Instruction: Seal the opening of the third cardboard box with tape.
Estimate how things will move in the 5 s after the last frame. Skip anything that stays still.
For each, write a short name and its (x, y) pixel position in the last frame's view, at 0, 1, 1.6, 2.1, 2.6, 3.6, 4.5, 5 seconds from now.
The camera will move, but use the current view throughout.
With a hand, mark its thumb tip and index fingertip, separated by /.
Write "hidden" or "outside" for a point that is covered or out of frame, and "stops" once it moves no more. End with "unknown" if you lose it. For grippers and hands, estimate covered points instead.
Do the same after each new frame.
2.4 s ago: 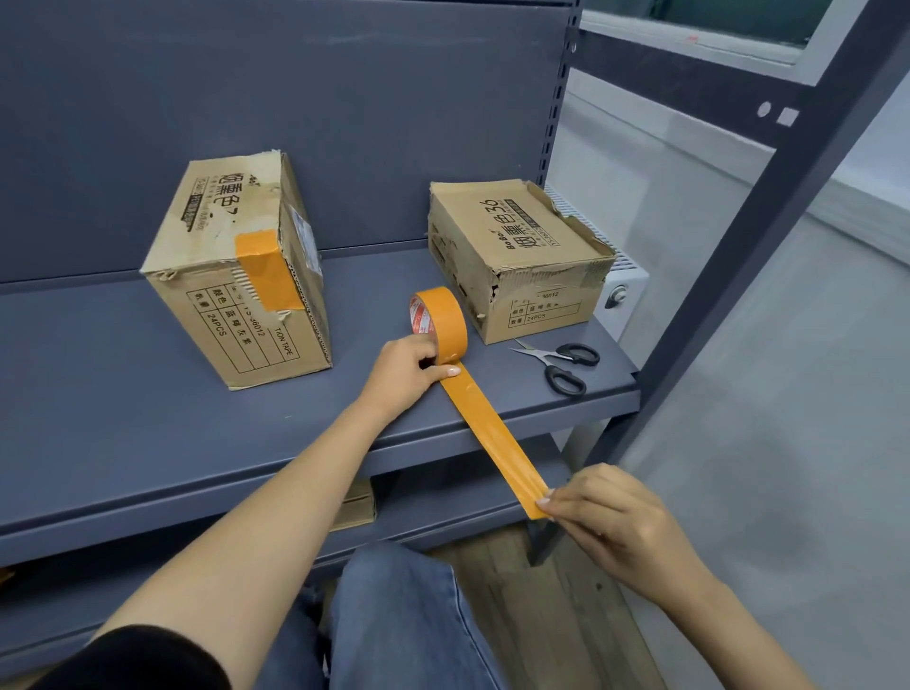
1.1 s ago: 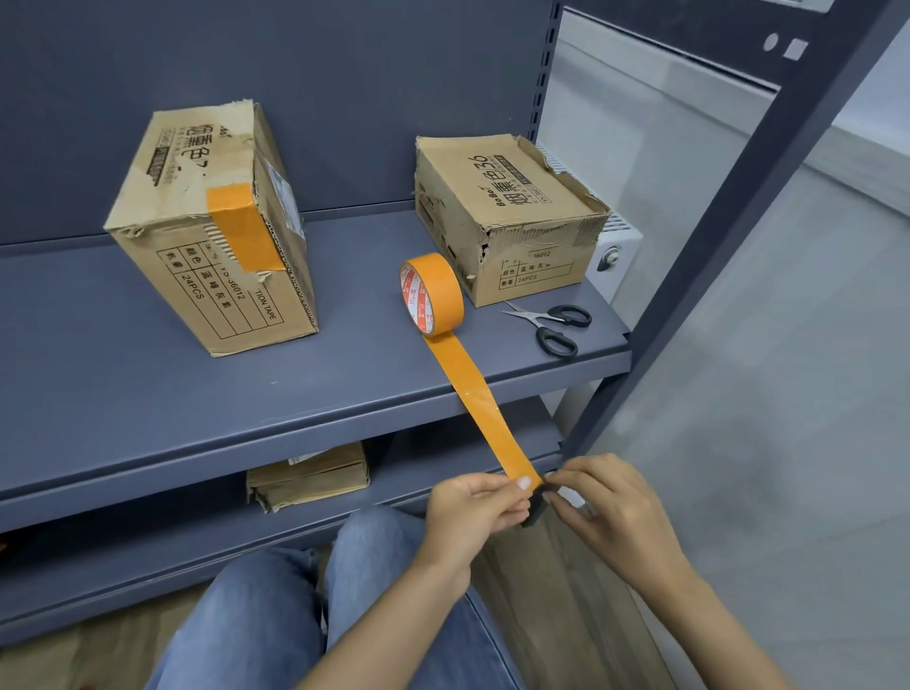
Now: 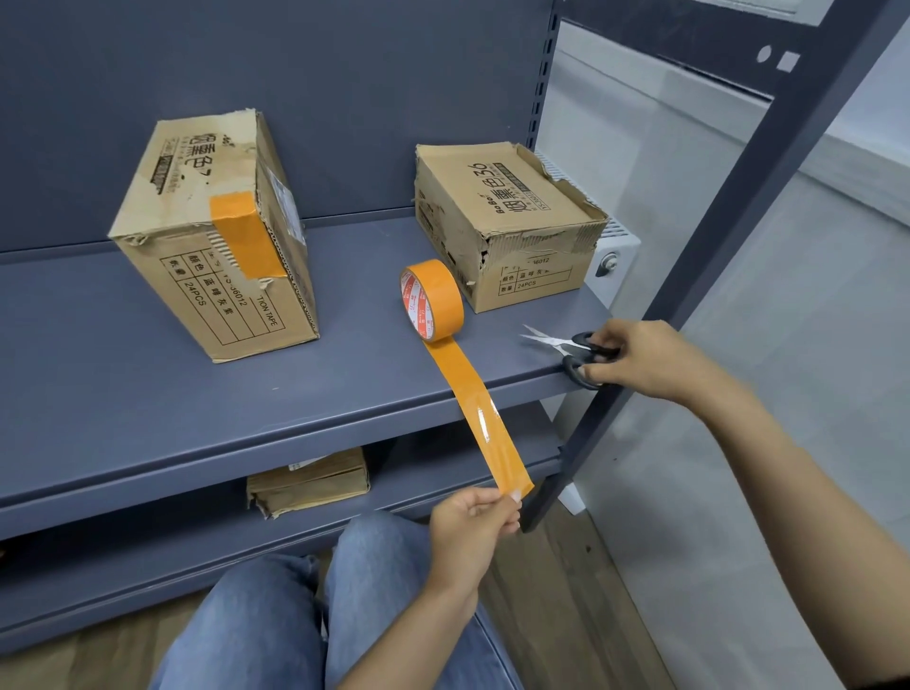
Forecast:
black-handled scissors: (572, 351) (545, 421) (542, 418) (560, 428) (556, 335) (539, 332) stops
cut strip of orange tape: hidden hidden hidden (513, 531) (501, 470) (438, 401) (370, 387) (309, 365)
left hand: (517, 495)/(513, 499) (514, 495)/(509, 500) (508, 499)/(505, 501) (514, 542)/(505, 540) (498, 488)/(493, 485) (437, 427)/(432, 425) (361, 404)/(357, 407) (318, 378)/(307, 388)
right hand: (577, 369)/(589, 352) (540, 434)/(551, 434) (542, 434)/(552, 431) (559, 451)/(566, 442) (558, 349)/(565, 320) (429, 422)/(436, 377) (370, 351)/(371, 359) (286, 357)/(300, 330)

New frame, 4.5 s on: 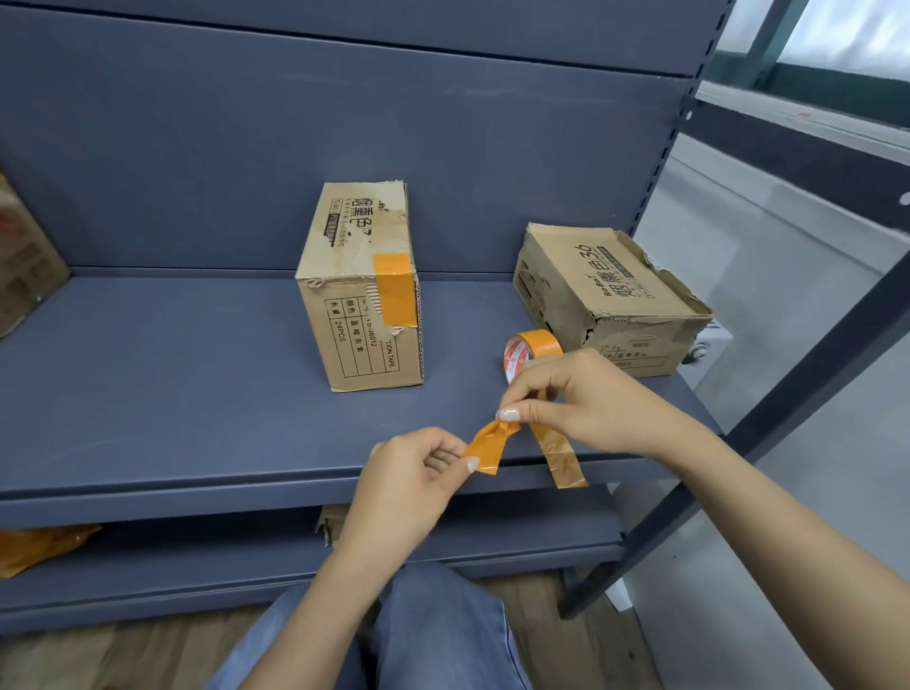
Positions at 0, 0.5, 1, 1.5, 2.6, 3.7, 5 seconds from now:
cut strip of orange tape: (491, 444) (433, 411) (406, 378) (389, 383) (343, 331) (325, 271) (329, 262)
left hand: (476, 457)/(476, 460) (446, 427)/(434, 434) (419, 402)/(409, 400) (403, 406)/(394, 407) (317, 329)/(318, 324) (305, 273)/(300, 264) (335, 276)/(317, 245)
right hand: (498, 411)/(497, 418) (424, 403)/(444, 382) (423, 363)/(419, 332) (414, 355)/(412, 361) (400, 346)/(402, 338) (386, 265)/(388, 262) (358, 263)/(393, 266)

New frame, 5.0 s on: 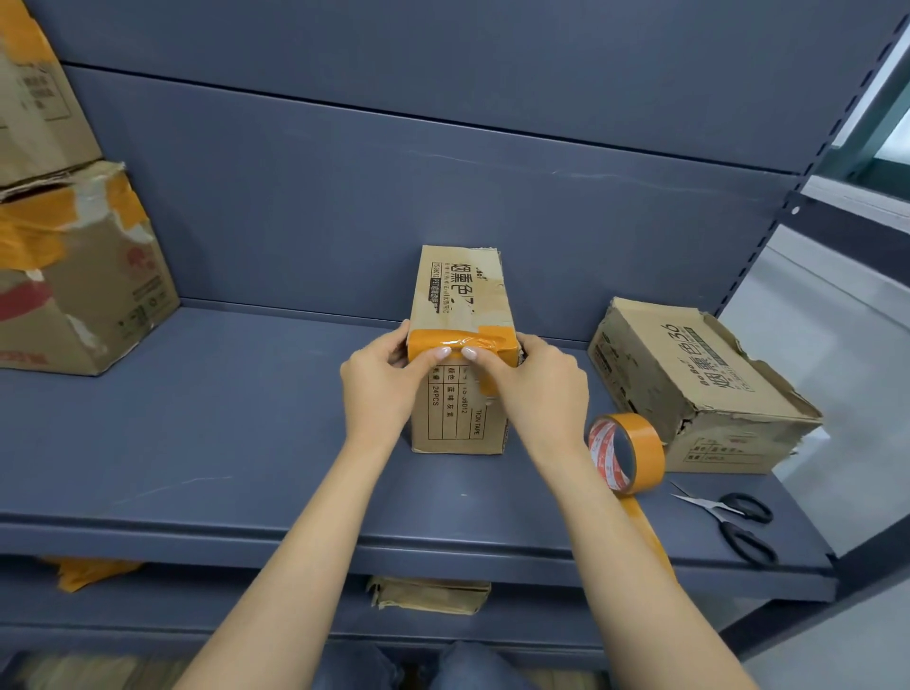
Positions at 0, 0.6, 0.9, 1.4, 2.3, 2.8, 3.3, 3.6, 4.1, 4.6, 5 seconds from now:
narrow cardboard box with orange tape: (461, 349) (461, 349) (461, 349) (461, 349) (461, 349) (461, 349) (461, 349) (461, 349) (463, 352) (471, 315) (486, 320)
cut strip of orange tape: (458, 340) (461, 341) (466, 344) (466, 344) (466, 344) (466, 344) (466, 344) (466, 344) (466, 344) (472, 227) (485, 193)
left hand: (445, 344)/(430, 312) (425, 352)/(419, 325) (416, 351)/(400, 316) (442, 351)/(447, 335) (420, 343)/(423, 343) (412, 346)/(417, 340) (471, 344)/(474, 342) (454, 337)/(459, 338) (434, 417)/(408, 385) (446, 401)/(414, 345) (450, 332)/(425, 278)
right hand: (470, 335)/(496, 337) (480, 343)/(499, 351) (505, 359)/(530, 322) (470, 350)/(466, 336) (480, 344)/(483, 342) (502, 344)/(500, 343) (490, 342)/(484, 337) (486, 338)/(479, 341) (498, 425)/(511, 390) (495, 412)/(541, 347) (516, 347)/(557, 282)

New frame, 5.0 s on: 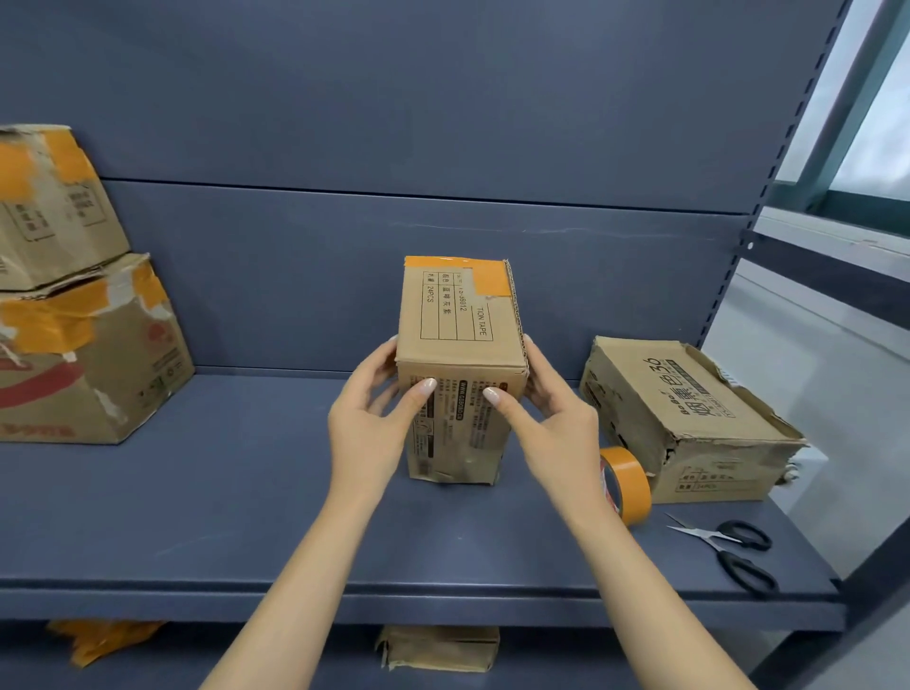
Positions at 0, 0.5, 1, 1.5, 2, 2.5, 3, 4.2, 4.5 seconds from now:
narrow cardboard box with orange tape: (461, 368) (462, 387) (472, 371) (477, 432) (479, 415) stops
left hand: (428, 382)/(402, 336) (425, 454)/(411, 411) (427, 465)/(416, 429) (451, 467)/(433, 420) (455, 431)/(441, 404) (458, 446)/(435, 400) (639, 540)/(617, 493) (628, 496)/(612, 508) (637, 487)/(620, 491)
right hand: (489, 391)/(520, 331) (486, 443)/(509, 387) (469, 506)/(504, 433) (504, 464)/(525, 417) (500, 444)/(526, 397) (567, 484)/(574, 439) (709, 613)/(713, 634) (717, 598)/(730, 646) (744, 664)/outside

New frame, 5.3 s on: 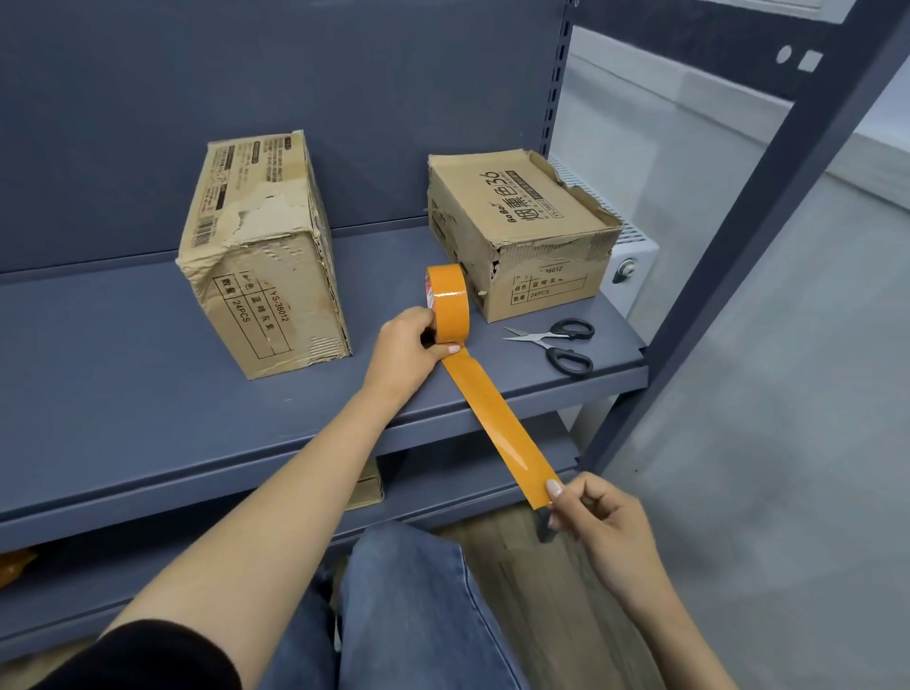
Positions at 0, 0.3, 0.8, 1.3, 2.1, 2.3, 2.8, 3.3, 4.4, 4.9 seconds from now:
black-handled scissors: (556, 341) (556, 341) (556, 341) (556, 341) (556, 341) (556, 342) (577, 403) (558, 436) (583, 416) (554, 338)
cut strip of orange tape: hidden hidden hidden hidden hidden hidden hidden hidden (524, 509) (461, 421)
left hand: (456, 346)/(443, 333) (456, 344)/(439, 328) (499, 449)/(496, 474) (528, 490)/(532, 493) (540, 483)/(538, 487) (538, 484)/(536, 488) (530, 489)/(530, 495) (531, 488)/(529, 492) (538, 521)/(536, 530) (472, 436)/(474, 443)
right hand: (547, 483)/(556, 523) (528, 500)/(535, 541) (532, 493)/(529, 528) (524, 503)/(535, 538) (560, 347)/(566, 312) (554, 355)/(565, 326) (583, 427)/(578, 403) (555, 446)/(575, 458) (579, 433)/(584, 430) (553, 350)/(565, 330)

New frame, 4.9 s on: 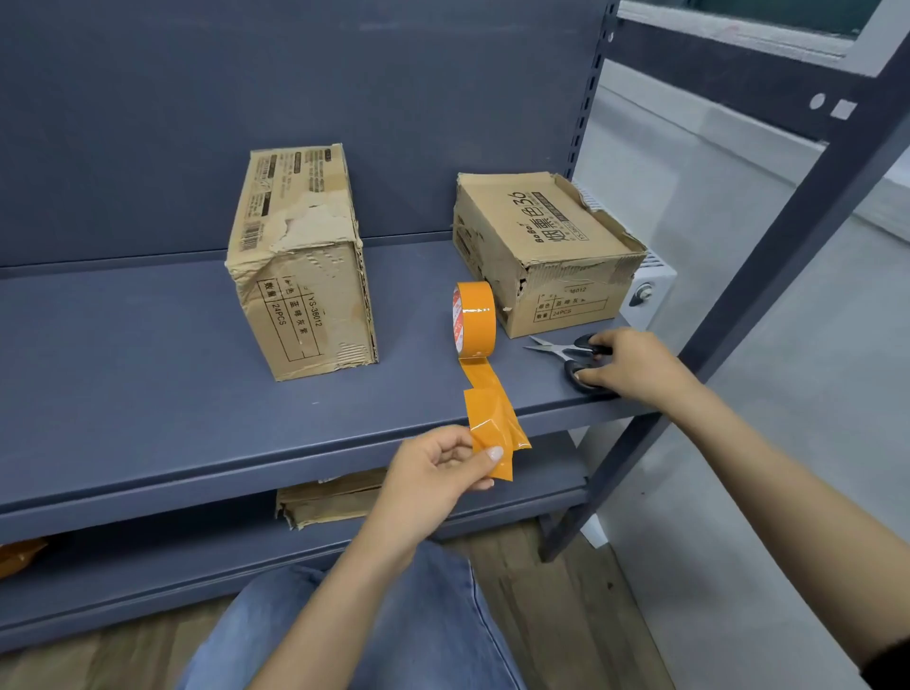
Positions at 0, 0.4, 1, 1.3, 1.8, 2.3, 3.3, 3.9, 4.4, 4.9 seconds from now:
black-handled scissors: (576, 357) (573, 354) (549, 358) stops
cut strip of orange tape: (489, 434) (459, 395) (397, 344) (381, 335) (343, 283) (338, 242) (340, 256) stops
left hand: (500, 449)/(502, 457) (469, 411)/(471, 419) (406, 367)/(409, 372) (390, 353)/(392, 355) (345, 304)/(346, 310) (336, 252)/(337, 262) (335, 263)/(334, 272) (332, 276)/(331, 282) (330, 246)/(333, 220) (330, 280)/(322, 224)
right hand: (574, 369)/(586, 349) (578, 347)/(590, 324) (392, 301)/(395, 308) (370, 286)/(375, 290) (328, 232)/(334, 237) (326, 204)/(336, 206) (333, 234)/(334, 224) (339, 256)/(337, 225) (348, 259)/(338, 219) (344, 286)/(333, 220)

